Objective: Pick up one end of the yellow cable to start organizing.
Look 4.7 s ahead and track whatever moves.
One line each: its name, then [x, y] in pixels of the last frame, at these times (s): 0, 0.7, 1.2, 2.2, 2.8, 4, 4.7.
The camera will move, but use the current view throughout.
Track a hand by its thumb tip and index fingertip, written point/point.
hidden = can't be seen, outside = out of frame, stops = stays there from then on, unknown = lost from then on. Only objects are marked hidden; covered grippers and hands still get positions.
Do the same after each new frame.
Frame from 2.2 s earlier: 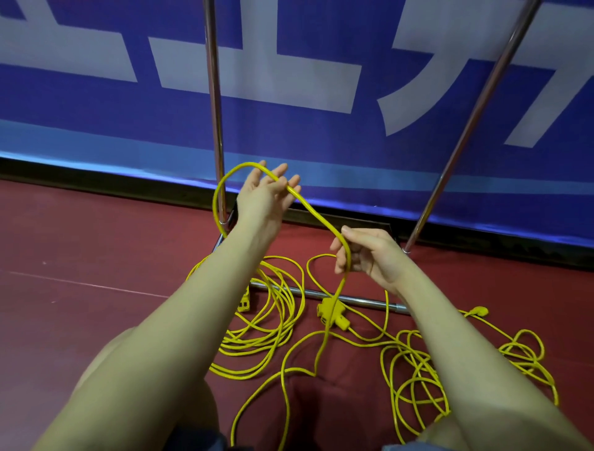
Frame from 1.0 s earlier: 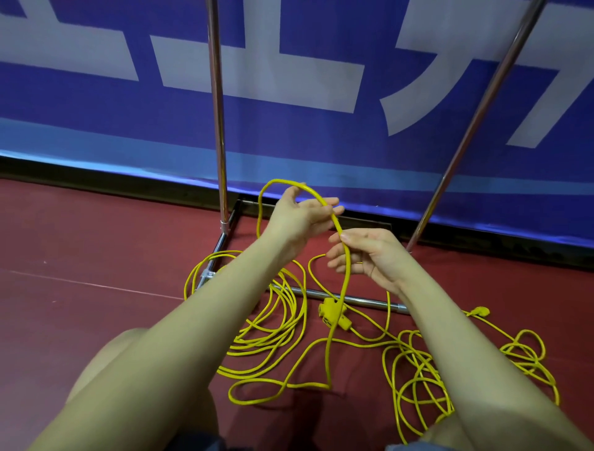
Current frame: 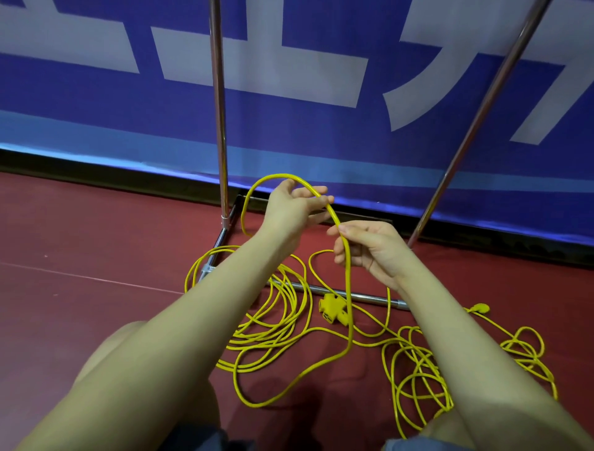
left hand: [327, 200]/[302, 183] [328, 189]/[310, 175] [329, 193]/[319, 182] [280, 167]/[281, 164] [276, 165]/[278, 162] [284, 174]/[286, 174] [309, 188]/[306, 187]
right hand: [337, 228]/[326, 234] [332, 229]/[322, 234] [336, 231]/[326, 238] [338, 237]/[334, 252] [340, 237]/[336, 256] [341, 236]/[333, 251] [339, 226]/[326, 246]

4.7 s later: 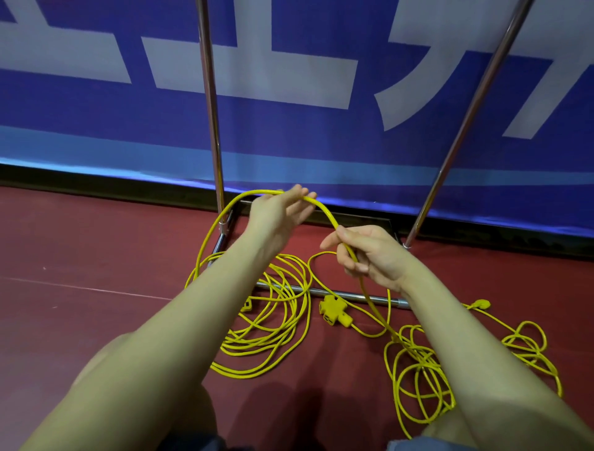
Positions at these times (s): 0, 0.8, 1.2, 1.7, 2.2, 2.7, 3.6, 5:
left hand: [303, 191]/[299, 190] [307, 189]/[299, 181] [298, 185]/[283, 176] [317, 193]/[301, 179] [323, 200]/[312, 192] [302, 196]/[276, 179] [328, 193]/[311, 177] [329, 202]/[310, 180]
right hand: [333, 229]/[321, 248] [332, 233]/[320, 244] [324, 237]/[311, 245] [325, 230]/[311, 238] [333, 227]/[321, 239] [329, 244]/[319, 251] [331, 235]/[318, 245] [332, 233]/[319, 245]

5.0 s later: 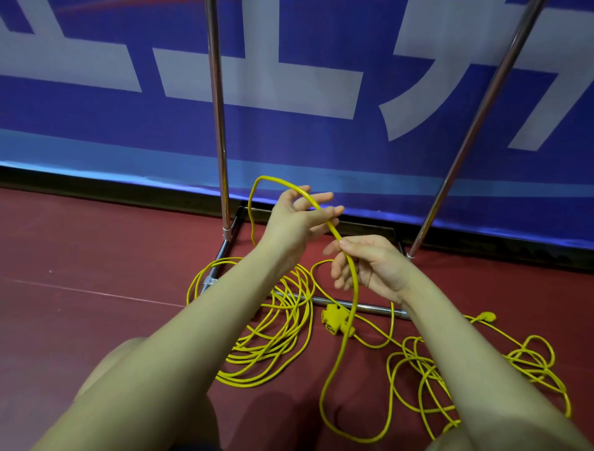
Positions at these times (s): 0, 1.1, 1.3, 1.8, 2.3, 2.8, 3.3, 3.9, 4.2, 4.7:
left hand: [333, 212]/[314, 190] [332, 209]/[311, 195] [316, 201]/[296, 186] [329, 210]/[319, 198] [336, 215]/[319, 203] [323, 208]/[315, 205] [291, 184]/[289, 182] [300, 188]/[297, 185] [296, 189]/[304, 194] [339, 224]/[361, 253]
right hand: [335, 243]/[322, 255] [338, 249]/[326, 258] [342, 246]/[326, 255] [339, 249]/[329, 257] [335, 251]/[326, 255] [340, 252]/[329, 261] [340, 255]/[331, 269] [334, 255]/[325, 266] [346, 245]/[337, 242] [378, 205]/[381, 200]

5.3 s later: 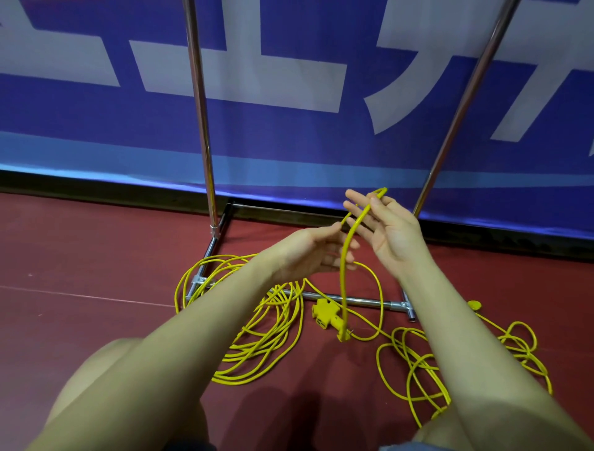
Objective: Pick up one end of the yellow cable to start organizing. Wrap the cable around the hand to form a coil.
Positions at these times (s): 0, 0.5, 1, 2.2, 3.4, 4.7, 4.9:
left hand: [342, 227]/[355, 248] [318, 204]/[325, 217] [302, 196]/[328, 234] [286, 183]/[295, 157] [330, 236]/[342, 264] [314, 219]/[331, 223] [333, 244]/[352, 242]
right hand: [369, 197]/[369, 200] [344, 219]/[333, 228] [354, 206]/[345, 212] [335, 227]/[327, 242] [367, 193]/[354, 203] [376, 193]/[369, 191] [384, 185]/[387, 183]

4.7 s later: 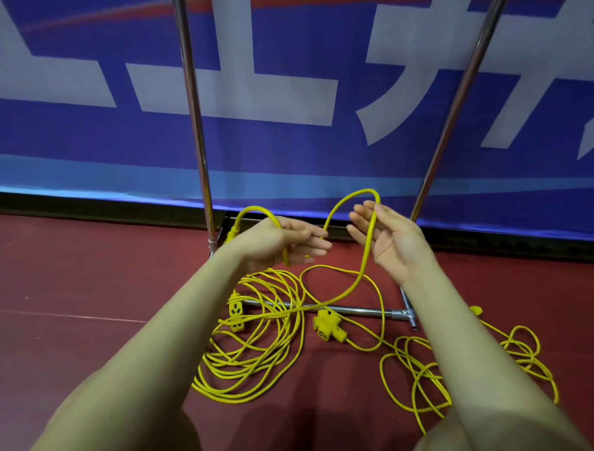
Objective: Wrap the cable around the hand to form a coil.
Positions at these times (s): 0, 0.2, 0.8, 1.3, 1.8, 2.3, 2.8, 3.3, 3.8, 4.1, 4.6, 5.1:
yellow extension cable: [282, 312] [282, 313] [289, 303] [278, 300] [278, 301] [277, 303] [277, 301] [280, 299] [276, 302] [284, 305] [294, 300] [282, 299]
left hand: [311, 233]/[328, 236] [331, 257]/[350, 254] [316, 200]/[318, 194] [268, 164]/[287, 165] [256, 162]/[266, 186] [270, 169]/[295, 171] [255, 171]/[277, 172] [253, 169]/[271, 178] [291, 198]/[309, 223] [328, 261]/[345, 273] [340, 228]/[342, 225] [278, 178]/[291, 170]
right hand: [372, 205]/[364, 203] [378, 197]/[381, 196] [368, 211]/[354, 217] [331, 218]/[323, 224] [316, 254]/[316, 264] [314, 236]/[306, 245] [326, 238]/[324, 245] [325, 253]/[325, 267] [342, 245]/[348, 248] [370, 200]/[359, 212] [374, 212]/[362, 221] [326, 248]/[318, 253]

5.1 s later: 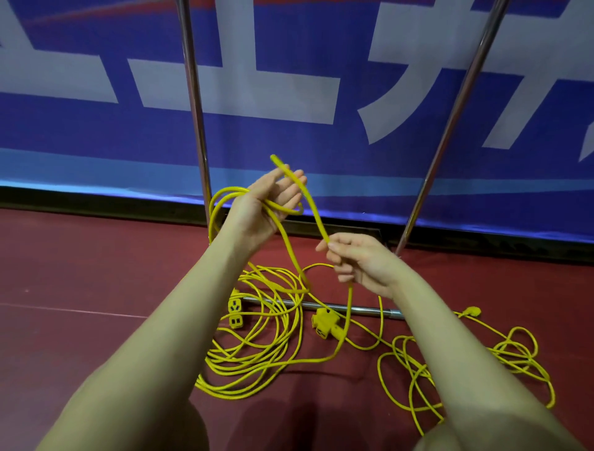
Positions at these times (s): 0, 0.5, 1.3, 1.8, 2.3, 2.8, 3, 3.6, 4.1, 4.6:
yellow extension cable: [280, 296] [277, 298] [295, 293] [281, 292] stops
left hand: [278, 175]/[292, 168] [303, 206]/[318, 234] [332, 226]/[336, 223] [295, 185]/[298, 181] [282, 172]/[301, 167] [272, 160]/[305, 162] [277, 164]/[300, 163] [271, 165]/[292, 160] [276, 170]/[296, 167] [281, 174]/[298, 196]
right hand: [326, 245]/[317, 251] [360, 222]/[351, 225] [374, 211]/[363, 215] [314, 245]/[313, 238] [341, 218]/[327, 219] [320, 221]/[309, 229] [318, 229]/[308, 240] [314, 236]/[308, 249] [309, 239]/[309, 249] [321, 255]/[328, 273]

